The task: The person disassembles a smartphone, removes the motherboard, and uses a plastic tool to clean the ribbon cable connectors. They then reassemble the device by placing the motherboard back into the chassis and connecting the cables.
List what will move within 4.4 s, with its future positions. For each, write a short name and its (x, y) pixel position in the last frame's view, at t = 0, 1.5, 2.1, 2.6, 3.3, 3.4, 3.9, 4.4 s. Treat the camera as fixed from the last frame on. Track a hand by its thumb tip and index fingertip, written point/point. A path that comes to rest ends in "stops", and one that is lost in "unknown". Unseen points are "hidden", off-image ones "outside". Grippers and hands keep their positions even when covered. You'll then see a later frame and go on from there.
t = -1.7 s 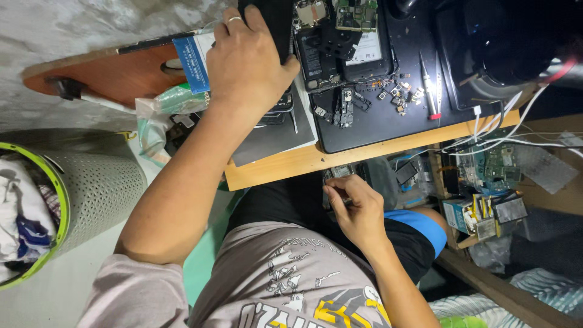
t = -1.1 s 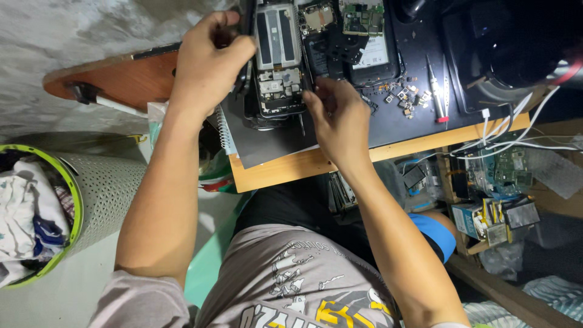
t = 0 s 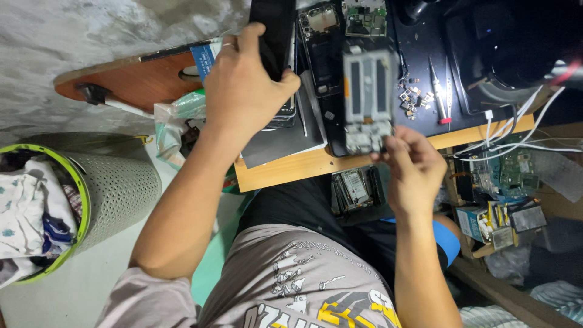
smartphone chassis with exposed metal frame: (368, 100) (396, 182) (391, 160) (392, 162) (397, 162) (397, 162) (387, 159) (389, 157)
stack of black phone screens: (273, 35) (331, 83) stops
clear plastic film with orange tab: (366, 87) (389, 191) (389, 170) (390, 171) (396, 169) (396, 169) (388, 166) (391, 166)
left hand: (285, 73)/(255, 25) (387, 192)/(396, 176) (376, 172)/(390, 159) (374, 172)/(384, 157) (380, 174)/(390, 159) (377, 167)/(389, 159) (376, 176)/(378, 158) (368, 160)/(404, 167)
right hand: (393, 139)/(389, 133) (453, 165)/(447, 150) (400, 196)/(404, 179) (402, 198)/(409, 182) (410, 193)/(414, 178) (410, 193)/(414, 178) (403, 194)/(421, 181) (370, 183)/(388, 180)

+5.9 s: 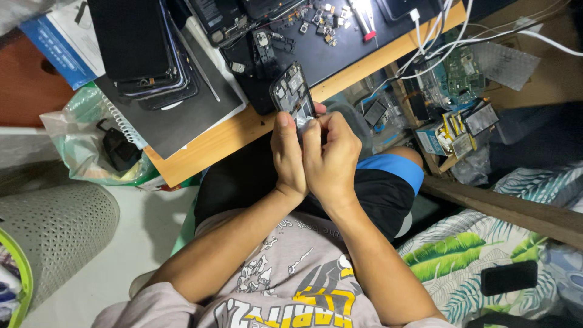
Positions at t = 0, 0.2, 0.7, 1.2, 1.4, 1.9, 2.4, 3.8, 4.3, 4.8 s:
smartphone chassis with exposed metal frame: (295, 105) (292, 106) (292, 115) (294, 112) (290, 109) (283, 107) (283, 102) (294, 114) (295, 116) (301, 112)
clear plastic film with orange tab: (303, 117) (300, 120) (297, 119) (299, 122) (298, 119) (291, 117) (292, 111) (321, 109) stops
left hand: (279, 116)/(316, 111) (273, 119)/(314, 107) (257, 98)/(311, 93) (254, 96)/(309, 86) (248, 99)/(305, 88) (247, 99)/(304, 92) (250, 96)/(304, 92) (264, 103)/(303, 89) (313, 118)/(315, 97) (317, 118)/(326, 100)
right hand: (315, 120)/(318, 133) (316, 122)/(317, 134) (326, 127)/(312, 130) (291, 169)/(310, 153) (296, 161)/(304, 155) (305, 144)/(314, 144) (307, 133)/(316, 133) (343, 119)/(346, 123) (343, 132)/(343, 123) (330, 134)/(338, 126)

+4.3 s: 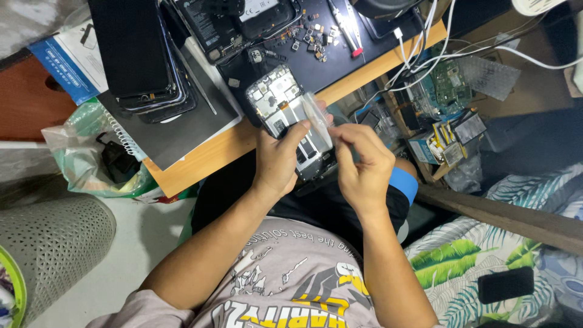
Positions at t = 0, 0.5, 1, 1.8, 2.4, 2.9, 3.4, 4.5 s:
smartphone chassis with exposed metal frame: (290, 123) (296, 119) (296, 121) (293, 115) (300, 131) (304, 134) (294, 131) (296, 131)
clear plastic film with orange tab: (314, 120) (313, 119) (312, 121) (307, 124) (311, 145) (314, 147) (305, 146) (312, 140)
left hand: (308, 125)/(310, 105) (312, 125)/(320, 107) (311, 126)/(321, 111) (288, 110)/(318, 111) (306, 125)/(320, 120) (309, 132)/(316, 125) (297, 121)/(313, 113) (308, 123)/(320, 121)
right hand: (337, 138)/(337, 129) (325, 141)/(332, 133) (321, 139)/(330, 137) (301, 153)/(306, 148) (335, 122)/(341, 108) (321, 109)/(330, 103) (365, 134)/(366, 136) (316, 156)/(325, 143)

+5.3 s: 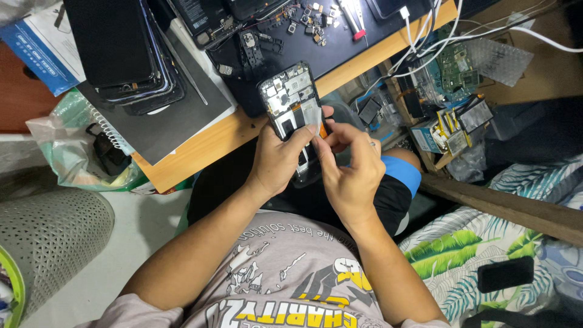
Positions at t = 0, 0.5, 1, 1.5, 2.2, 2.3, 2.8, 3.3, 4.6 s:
smartphone chassis with exposed metal frame: (295, 117) (300, 118) (301, 110) (296, 110) (299, 105) (301, 106) (303, 106) (300, 117) (304, 121)
clear plastic film with orange tab: (312, 120) (315, 121) (315, 117) (314, 117) (316, 109) (317, 111) (320, 121) (323, 129) (313, 156)
left hand: (311, 128)/(323, 110) (311, 122)/(325, 114) (310, 116)/(321, 116) (305, 112)/(319, 109) (305, 111)/(318, 110) (307, 110)/(319, 109) (310, 112)/(317, 110) (303, 111)/(313, 108) (306, 111)/(309, 104)
right hand: (316, 140)/(329, 129) (318, 131)/(327, 127) (318, 125)/(326, 124) (315, 117)/(324, 116) (320, 108)/(326, 115) (322, 107)/(328, 115) (329, 108)/(335, 113) (337, 114)/(340, 124) (330, 151)/(318, 144)

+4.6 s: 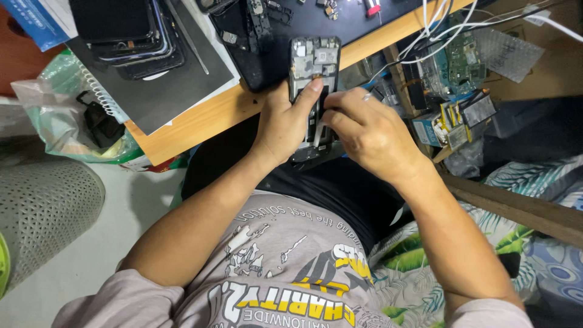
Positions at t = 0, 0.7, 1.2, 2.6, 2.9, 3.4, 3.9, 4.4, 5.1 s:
smartphone chassis with exposed metal frame: (312, 96) (325, 109) (332, 122) hidden (347, 140) (307, 128) (311, 128) (319, 127) (333, 97)
clear plastic film with orange tab: (320, 130) (328, 145) (332, 162) (324, 146) (154, 133) hidden hidden hidden hidden
left hand: (316, 83)/(319, 79) (332, 94)/(336, 95) (340, 107)/(347, 109) (329, 131)/(330, 129) (340, 135)/(343, 131) (311, 119)/(318, 114) (300, 104)/(328, 119) (310, 98)/(340, 118) (313, 63)/(346, 76)
right hand: (338, 128)/(327, 118) (337, 149)/(341, 143) (348, 172)/(354, 171) (325, 153)/(320, 147) (183, 139)/(177, 134) (65, 140)/(60, 126) (244, 175)/(230, 162) (331, 117)/(335, 106) (347, 101)/(354, 100)

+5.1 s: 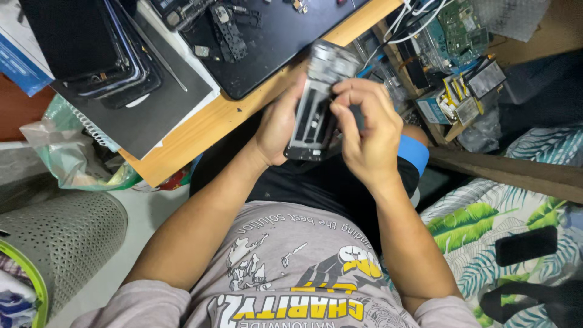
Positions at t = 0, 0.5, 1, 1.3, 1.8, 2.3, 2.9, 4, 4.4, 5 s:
smartphone chassis with exposed metal frame: (321, 102) (306, 76) (304, 95) (304, 100) (310, 102) (317, 105) (320, 103) (306, 113) (309, 113) (311, 112)
left hand: (294, 72)/(331, 79) (278, 53)/(327, 64) (272, 67)/(325, 71) (266, 72)/(323, 69) (309, 108)/(317, 70) (328, 128)/(306, 66) (314, 129)/(322, 85) (292, 95)/(286, 74) (291, 94)/(292, 73) (283, 89)/(287, 49)
right hand: (335, 106)/(341, 104) (328, 168)/(333, 167) (326, 153)/(350, 140) (290, 167)/(327, 126) (312, 165)/(322, 122) (323, 164)/(318, 129) (308, 162)/(337, 124) (303, 167)/(333, 129) (310, 163)/(343, 132) (312, 169)/(351, 130)

